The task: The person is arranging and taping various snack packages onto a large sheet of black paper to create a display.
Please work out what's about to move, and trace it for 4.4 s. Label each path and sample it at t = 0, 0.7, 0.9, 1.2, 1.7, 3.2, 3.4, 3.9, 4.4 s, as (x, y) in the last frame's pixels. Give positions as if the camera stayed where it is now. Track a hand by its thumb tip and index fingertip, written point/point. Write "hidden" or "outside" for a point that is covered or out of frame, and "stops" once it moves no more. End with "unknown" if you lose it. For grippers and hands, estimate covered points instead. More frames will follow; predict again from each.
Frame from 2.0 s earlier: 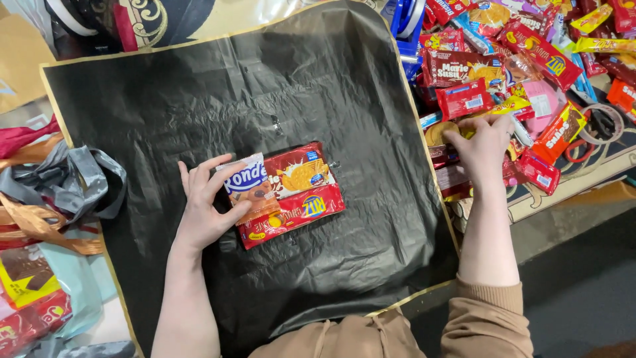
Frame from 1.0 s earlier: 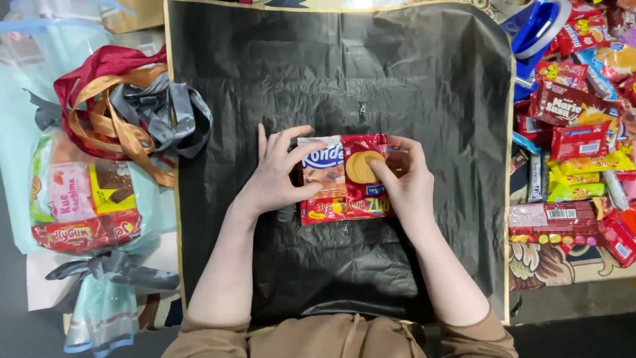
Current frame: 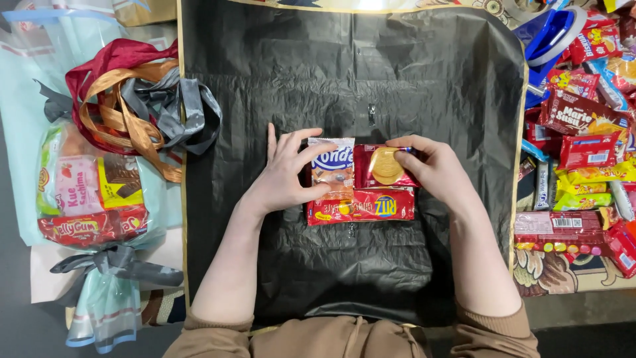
small red packet with round biscuit picture: (386, 166) (381, 167) (381, 166) (380, 166) (385, 183) (371, 167) stops
right hand: (392, 162)/(384, 147) (390, 189)/(394, 146) (402, 173)/(410, 141) (404, 172)/(408, 165) (377, 155)/(388, 131) (378, 193)/(377, 141) (378, 191)/(376, 147) (382, 196)/(390, 143) (368, 202)/(373, 151)

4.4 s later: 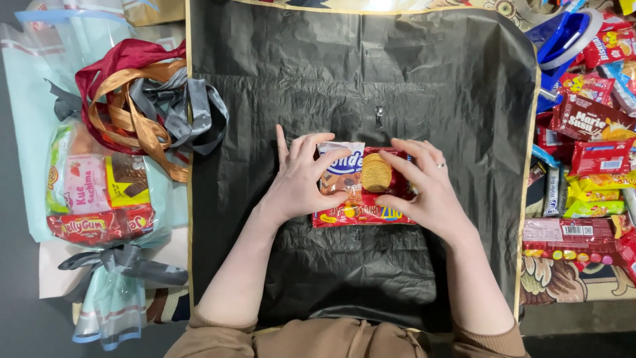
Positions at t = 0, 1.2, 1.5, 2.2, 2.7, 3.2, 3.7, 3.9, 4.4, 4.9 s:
right hand: (374, 205)/(380, 154) (393, 200)/(404, 150) (387, 201)/(396, 153) (395, 192)/(404, 149) (404, 179)/(412, 147) (504, 173)/(501, 162) (574, 217)/(587, 205) (571, 215)/(584, 206) (573, 195)/(577, 199) (523, 185)/(532, 189)

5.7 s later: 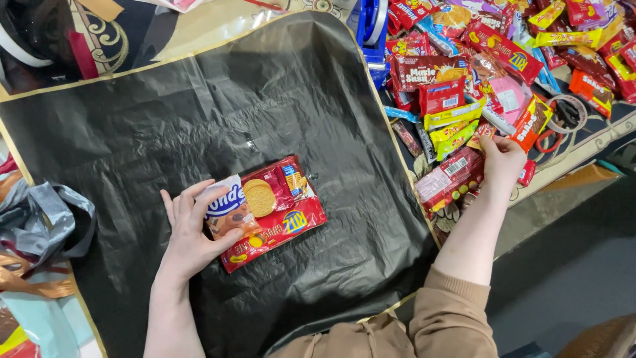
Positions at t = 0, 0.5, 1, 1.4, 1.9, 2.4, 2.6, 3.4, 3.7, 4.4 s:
narrow JellyGum packet: (483, 136) (521, 139) (315, 173) (298, 186) stops
right hand: (482, 135)/(488, 141) (533, 148)/(545, 138) (325, 179)/(331, 164) (307, 191)/(306, 179) (294, 208)/(291, 167) (298, 227)/(289, 164) (298, 226)/(288, 164) (314, 185)/(309, 153) (413, 145)/(423, 135) (500, 162)/(496, 147)

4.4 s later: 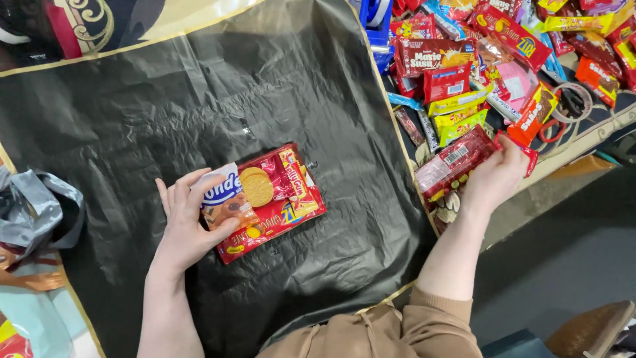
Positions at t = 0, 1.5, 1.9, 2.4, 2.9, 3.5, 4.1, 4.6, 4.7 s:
narrow JellyGum packet: (296, 180) (296, 180) (296, 180) (296, 180) (287, 179) (277, 187) stops
red Biskuat packet: (447, 84) (447, 84) (447, 84) (447, 84) (447, 84) (447, 84) (405, 73) (421, 70) (377, 85)
brown Marie Susu packet: (436, 56) (491, 62) (477, 68) (429, 84) stops
right hand: (506, 152)/(502, 136) (496, 84)/(508, 48) (441, 97)/(475, 64) (381, 102)/(379, 91) (274, 200)/(257, 158) (308, 126)/(302, 113) (413, 88)/(434, 71) (431, 84)/(445, 82) (397, 99)/(405, 89)

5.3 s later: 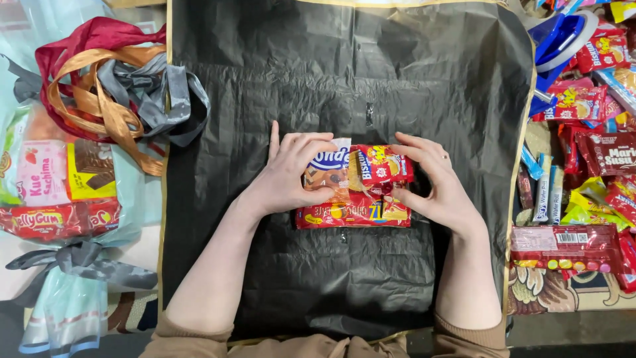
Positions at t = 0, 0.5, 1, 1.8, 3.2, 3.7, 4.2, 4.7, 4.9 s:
Ronde snack packet: (327, 167) (327, 168) (325, 167) (324, 170) (318, 163) (258, 120) (262, 120) (275, 119) (274, 121)
red Biskuat packet: (383, 165) (534, 161) (550, 170) stops
red Biskuat packet: (574, 102) (574, 102) (574, 102) (574, 102) hidden (326, 174) (324, 174) stops
left hand: (333, 195)/(334, 153) (331, 195)/(336, 151) (332, 196)/(335, 149) (329, 196)/(334, 151) (320, 188)/(326, 142) (271, 145)/(252, 101) (274, 145)/(257, 102) (278, 140)/(268, 105) (277, 141)/(268, 106)
right hand: (392, 190)/(393, 147) (521, 171)/(557, 150) (440, 176)/(459, 139) (474, 182)/(498, 151) outside (336, 183)/(350, 190) (320, 202)/(322, 155) (588, 140)/(587, 134) (550, 141)/(601, 140)

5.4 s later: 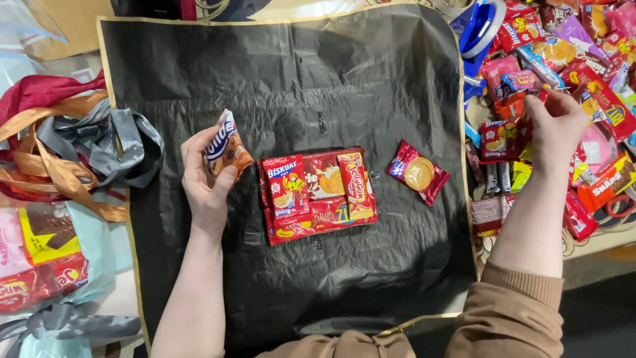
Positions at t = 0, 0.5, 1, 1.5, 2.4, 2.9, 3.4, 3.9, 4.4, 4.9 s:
Ronde snack packet: (227, 146) (229, 147) (230, 147) (229, 150) (255, 171) (359, 163) (333, 180) stops
red Biskuat packet: (532, 111) (545, 97) (473, 105) (300, 185) (285, 211) (283, 195) stops
left hand: (232, 168)/(219, 132) (233, 166)/(220, 132) (236, 165)/(222, 133) (246, 171)/(221, 133) (283, 199)/(252, 148) (287, 196)/(291, 173) (290, 200)/(292, 172) stops
right hand: (528, 94)/(540, 89) (565, 96)/(585, 93) (504, 101)/(515, 113) (309, 169)/(314, 161) (300, 217)/(292, 152) (373, 152)/(377, 142) (339, 168)/(342, 158) (337, 215)/(325, 150) stops

